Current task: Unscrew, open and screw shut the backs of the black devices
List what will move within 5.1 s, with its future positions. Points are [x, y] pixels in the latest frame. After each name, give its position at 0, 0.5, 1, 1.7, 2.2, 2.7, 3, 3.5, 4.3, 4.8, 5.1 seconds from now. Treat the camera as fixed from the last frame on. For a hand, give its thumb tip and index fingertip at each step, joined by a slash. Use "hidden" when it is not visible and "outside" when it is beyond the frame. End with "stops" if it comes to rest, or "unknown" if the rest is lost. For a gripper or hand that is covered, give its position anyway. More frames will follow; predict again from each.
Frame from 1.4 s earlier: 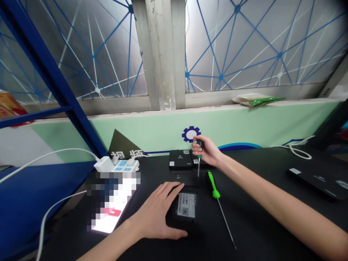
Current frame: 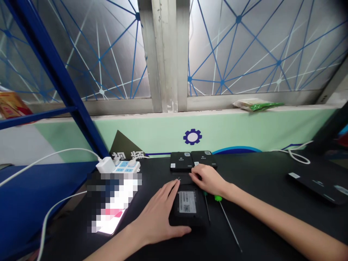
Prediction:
black back cover with label: [188, 203] [188, 203] [186, 204] [185, 182] [178, 166] stops
left hand: [187, 231]/[180, 181] [167, 190]/[174, 181] [164, 196]/[171, 183] [164, 195]/[170, 185] [169, 197]/[170, 186] [168, 197]/[170, 186] [169, 196]/[171, 187] [166, 195]/[170, 187] [164, 195]/[170, 185] [163, 196]/[170, 186] [163, 196]/[171, 183]
right hand: [191, 174]/[199, 181] [192, 174]/[196, 180] [193, 238]/[179, 192] [188, 198]/[183, 178] [180, 178]/[176, 163] [181, 179]/[175, 163] [185, 179]/[180, 172] [195, 199]/[192, 201] [196, 197]/[191, 192] [195, 200]/[193, 194] [195, 199]/[195, 197]

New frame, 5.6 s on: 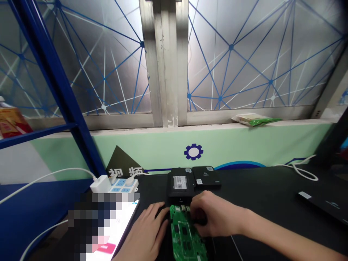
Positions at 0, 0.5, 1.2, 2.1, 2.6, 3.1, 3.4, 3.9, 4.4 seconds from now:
green circuit board: [187, 233] [197, 226] [203, 225] [206, 223] [206, 227] [207, 226] [208, 228] [207, 230] [203, 236]
right hand: [201, 229]/[199, 227] [204, 223]/[203, 221] [207, 221]/[206, 220] [206, 222]/[208, 222] [206, 222]/[207, 224] [206, 222]/[208, 223] [207, 222]/[209, 224] [206, 225]/[208, 227] [207, 229]/[207, 229]

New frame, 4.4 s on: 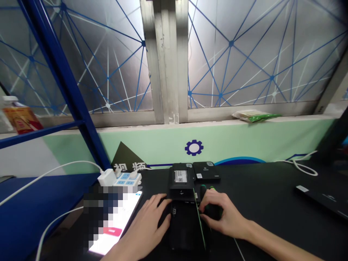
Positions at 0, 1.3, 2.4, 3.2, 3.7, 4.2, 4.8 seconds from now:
green circuit board: [200, 220] [194, 222] [187, 225] stops

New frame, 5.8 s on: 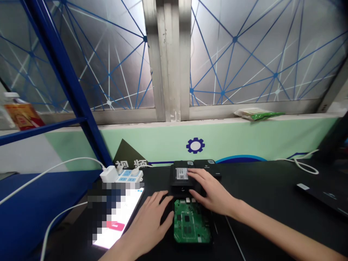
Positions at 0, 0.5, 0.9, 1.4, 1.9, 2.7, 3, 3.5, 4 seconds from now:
black back cover with label: [182, 175] [182, 175] [182, 176] [186, 177] [199, 212] [193, 216] [191, 216] stops
right hand: [192, 191]/[186, 174] [180, 183]/[181, 166] [176, 188]/[177, 166] [180, 192]/[182, 171] [199, 240]/[191, 200] [192, 248]/[186, 205] [190, 251]/[184, 205] [187, 250]/[183, 205] [185, 252]/[181, 204]

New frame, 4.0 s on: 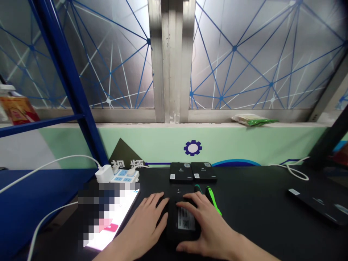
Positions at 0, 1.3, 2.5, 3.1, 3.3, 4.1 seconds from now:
right hand: [179, 254]/[177, 206] [178, 248]/[177, 201] [181, 241]/[177, 208] [182, 249]/[170, 221] stops

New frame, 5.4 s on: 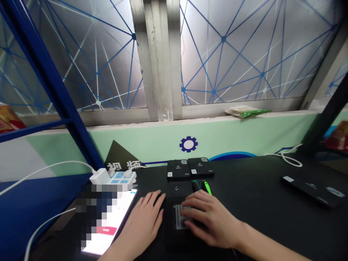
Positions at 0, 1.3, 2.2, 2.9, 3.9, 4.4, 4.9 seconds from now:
long bright green screwdriver: [208, 188] [220, 185] [202, 183] [199, 184] [201, 181] [199, 184] [201, 180]
left hand: [161, 209]/[167, 197] [173, 221]/[173, 196] [175, 222]/[173, 195] [175, 221]/[174, 195] [177, 233]/[173, 194] [177, 232]/[173, 194] [178, 228]/[172, 192]
right hand: [189, 224]/[181, 219] [213, 171]/[225, 183] [206, 179]/[206, 180] [204, 182]/[202, 182] [206, 176]/[205, 178] [203, 181]/[202, 182] [207, 177]/[205, 178]

